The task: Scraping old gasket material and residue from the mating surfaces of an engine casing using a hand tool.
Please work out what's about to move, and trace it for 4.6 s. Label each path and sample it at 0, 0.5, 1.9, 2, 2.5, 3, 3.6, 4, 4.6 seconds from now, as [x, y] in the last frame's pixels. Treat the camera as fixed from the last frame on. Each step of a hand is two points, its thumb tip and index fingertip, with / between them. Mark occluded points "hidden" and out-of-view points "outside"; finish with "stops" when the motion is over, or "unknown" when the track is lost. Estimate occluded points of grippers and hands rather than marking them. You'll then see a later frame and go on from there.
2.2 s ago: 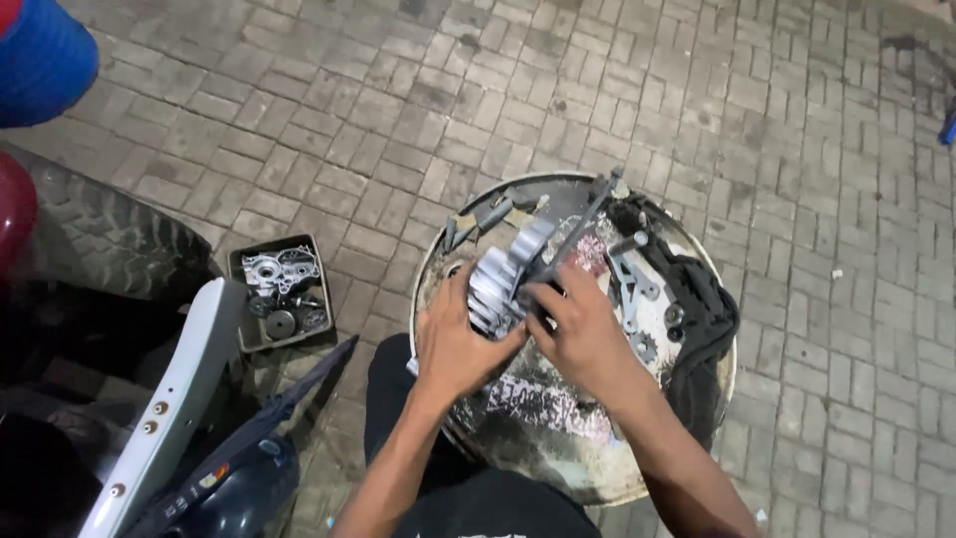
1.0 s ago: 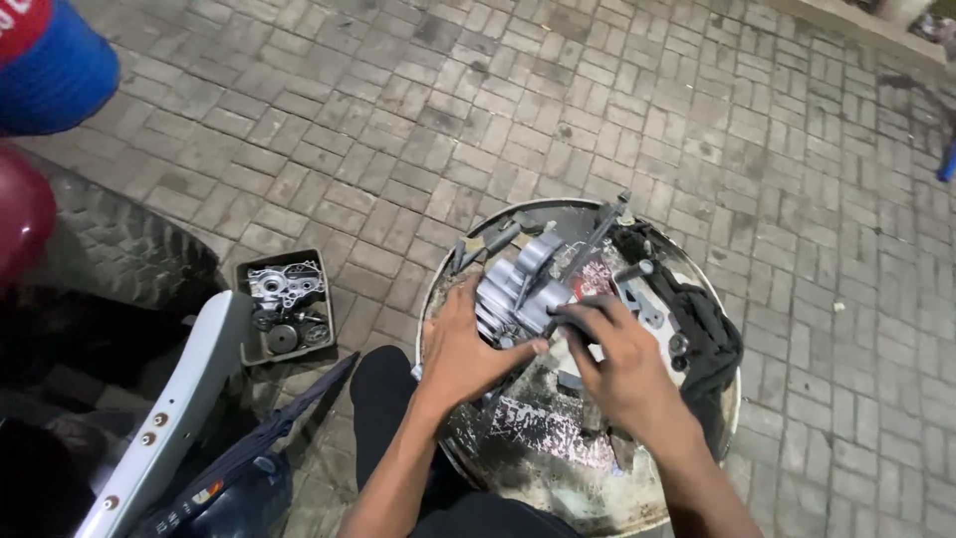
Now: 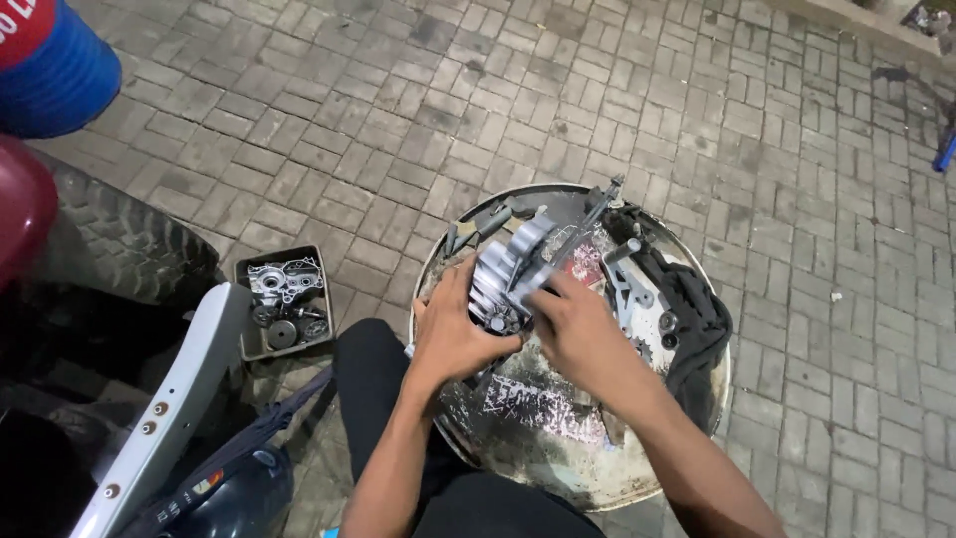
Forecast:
small dark abrasive scraping pad: [539, 297] [537, 306] [555, 305] [562, 295] [558, 294] [565, 293] [553, 298] [562, 295] [563, 294]
left hand: [524, 344]/[476, 257] [533, 362]/[483, 265] [530, 354]/[480, 260] [532, 350]/[477, 260] [536, 352]/[479, 263] stops
right hand: [537, 316]/[531, 320] [539, 321]/[535, 326] [549, 321]/[531, 314] [554, 313]/[540, 301] stops

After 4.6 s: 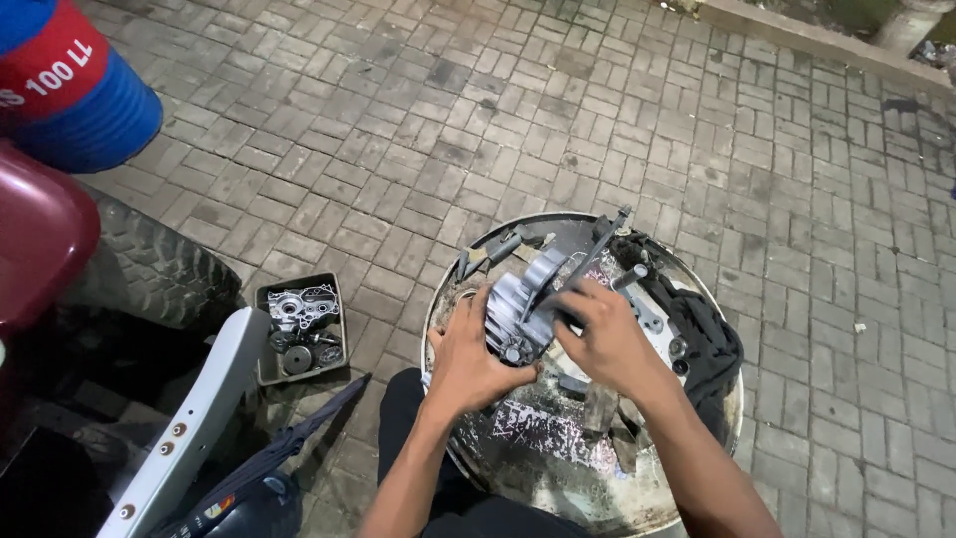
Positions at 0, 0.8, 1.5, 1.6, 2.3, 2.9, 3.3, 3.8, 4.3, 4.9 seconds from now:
small dark abrasive scraping pad: [566, 314] [564, 314] [561, 315] [553, 326] [548, 326] [573, 307] [572, 316] [584, 311] [592, 311] [589, 318]
right hand: [552, 322]/[548, 319] [546, 324]/[551, 321] [550, 326]/[546, 319] [543, 337]/[541, 332] [537, 339]/[544, 334] [553, 319]/[560, 316] [553, 330]/[556, 325] [564, 318]/[568, 298] [570, 314]/[578, 315] [568, 312]/[568, 312]

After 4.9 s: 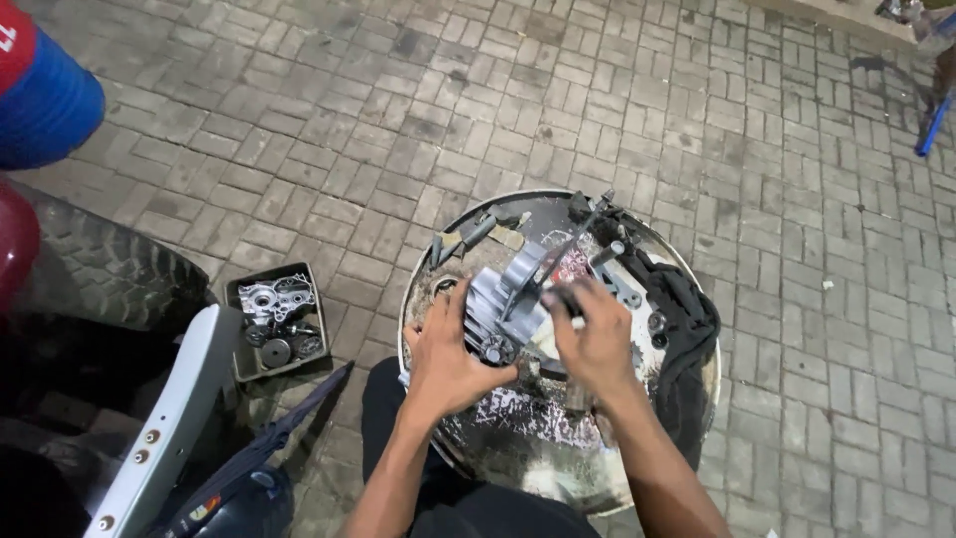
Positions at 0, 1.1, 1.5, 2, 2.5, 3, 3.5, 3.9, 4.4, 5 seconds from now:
silver finned engine casing: [509, 300] [511, 295] [511, 296] [510, 290] [511, 292] [511, 291] [512, 294] [513, 294] [517, 298] [504, 282]
small dark abrasive scraping pad: [566, 302] [545, 305] [554, 297] [584, 285] [552, 298] [548, 295] [550, 286] [579, 279] [558, 291] [532, 290]
left hand: [516, 376]/[468, 278] [519, 372]/[469, 280] [523, 377]/[467, 278] [523, 365]/[460, 272] [522, 368]/[464, 275] [521, 373]/[468, 276] [516, 375]/[467, 279] [525, 370]/[466, 274] [521, 375]/[467, 279] [517, 352]/[463, 265]
right hand: [545, 297]/[545, 296] [526, 306]/[526, 313] [532, 294]/[534, 302] [571, 272]/[563, 273] [533, 316]/[537, 279] [535, 308]/[538, 282] [537, 292]/[547, 270] [563, 287]/[580, 260] [569, 298]/[548, 293] [539, 294]/[516, 295]

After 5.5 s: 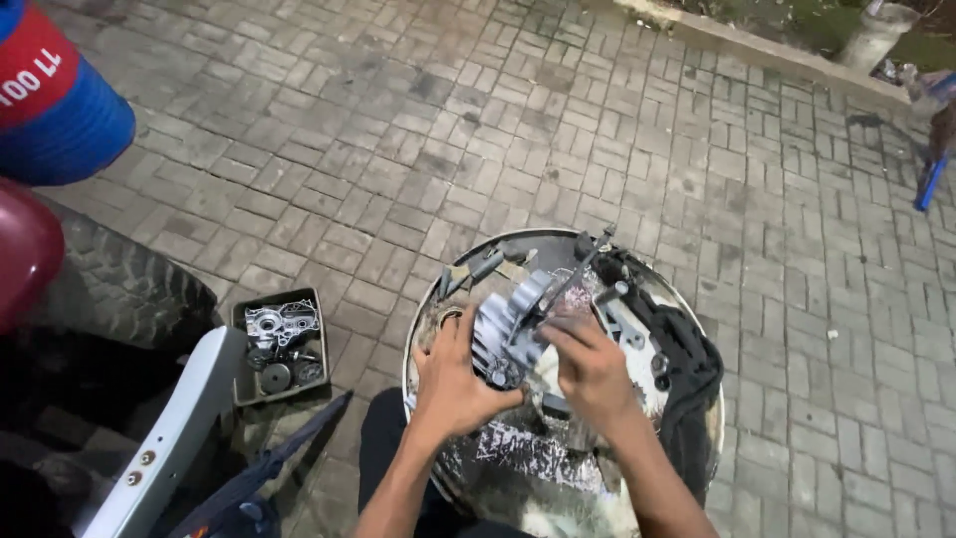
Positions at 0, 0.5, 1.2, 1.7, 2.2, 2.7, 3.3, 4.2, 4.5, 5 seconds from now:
small dark abrasive scraping pad: [550, 327] [566, 318] [563, 310] [561, 321] [553, 326] [560, 327] [538, 348] [538, 336] [534, 337] [553, 319]
right hand: [558, 337]/[535, 328] [575, 327]/[554, 318] [584, 332]/[557, 308] [573, 343]/[547, 323] [560, 334]/[533, 330] [567, 349]/[543, 327] [541, 364]/[516, 360] [541, 349]/[518, 342] [544, 351]/[518, 346] [564, 328]/[537, 325]

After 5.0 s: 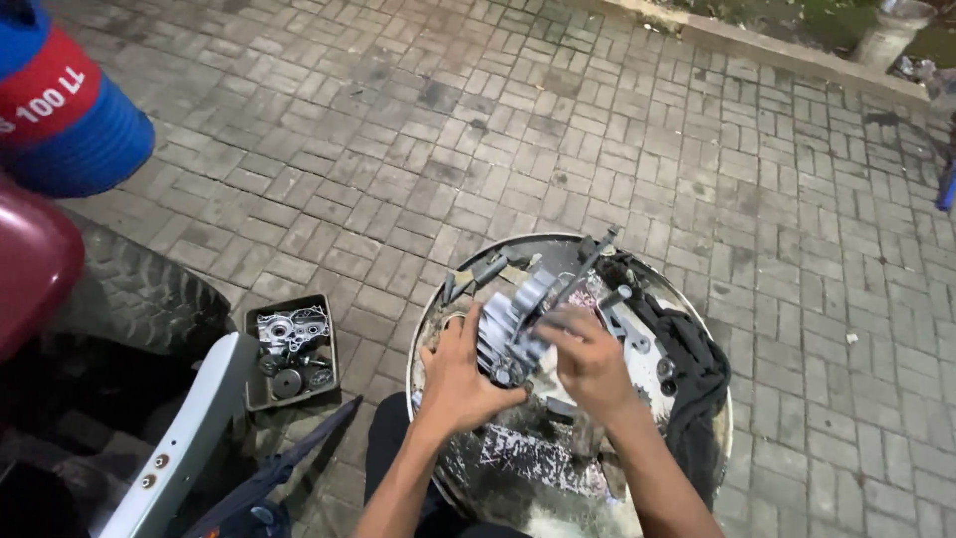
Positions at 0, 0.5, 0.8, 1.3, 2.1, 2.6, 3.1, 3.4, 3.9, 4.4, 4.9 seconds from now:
silver finned engine casing: [521, 323] [532, 339] [532, 346] [525, 343] [529, 338] [535, 351] stops
small dark abrasive scraping pad: [550, 324] [605, 292] [577, 307] [557, 310] [585, 303] [584, 306] [594, 306] [587, 296] [586, 304] [586, 305] [576, 311]
left hand: [526, 397]/[478, 303] [534, 408]/[487, 311] [538, 415]/[488, 311] [532, 407]/[484, 309] [531, 406]/[488, 311] [539, 419]/[494, 318] [538, 421]/[498, 318] [534, 420]/[496, 318] [539, 423]/[497, 317] [537, 420]/[499, 321] [531, 422]/[500, 316]
right hand: [560, 333]/[534, 331] [611, 310]/[589, 283] [593, 332]/[564, 305] [575, 331]/[544, 311] [601, 327]/[572, 301] [578, 312]/[572, 292] [575, 309]/[573, 299] [570, 301]/[567, 291] [567, 309]/[562, 293] [571, 308]/[567, 294] [567, 315]/[560, 291]

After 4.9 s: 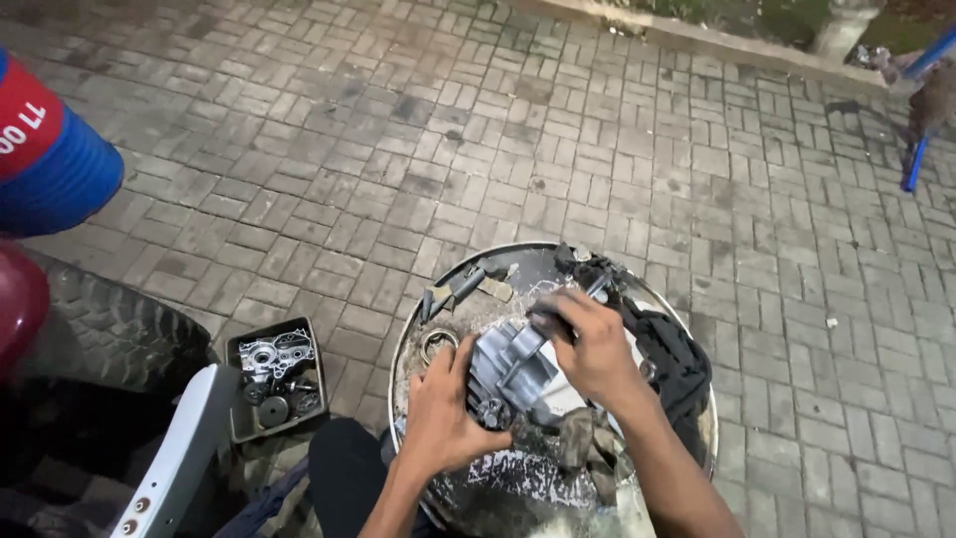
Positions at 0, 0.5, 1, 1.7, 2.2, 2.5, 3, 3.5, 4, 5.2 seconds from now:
silver finned engine casing: [512, 366] [514, 365] [512, 362] [511, 362] [516, 371] [512, 364] [508, 362] [513, 369] [535, 369] [540, 338]
small dark abrasive scraping pad: [550, 321] [563, 309] [580, 310] [568, 306] [579, 312] [565, 324] [557, 316] [565, 322] [619, 334] [555, 326]
left hand: [514, 437]/[475, 332] [511, 433]/[474, 336] [516, 431]/[471, 329] [517, 434]/[470, 333] [529, 434]/[480, 333] [515, 432]/[474, 332] [509, 425]/[467, 324] [521, 434]/[475, 332] [539, 455]/[488, 341] [547, 410]/[496, 320]
right hand: [541, 326]/[532, 303] [549, 316]/[543, 297] [557, 314]/[553, 303] [541, 301]/[540, 303] [563, 304]/[562, 306] [542, 323]/[539, 315] [541, 321]/[536, 317] [548, 319]/[546, 308] [608, 325]/[602, 338] [550, 340]/[540, 325]

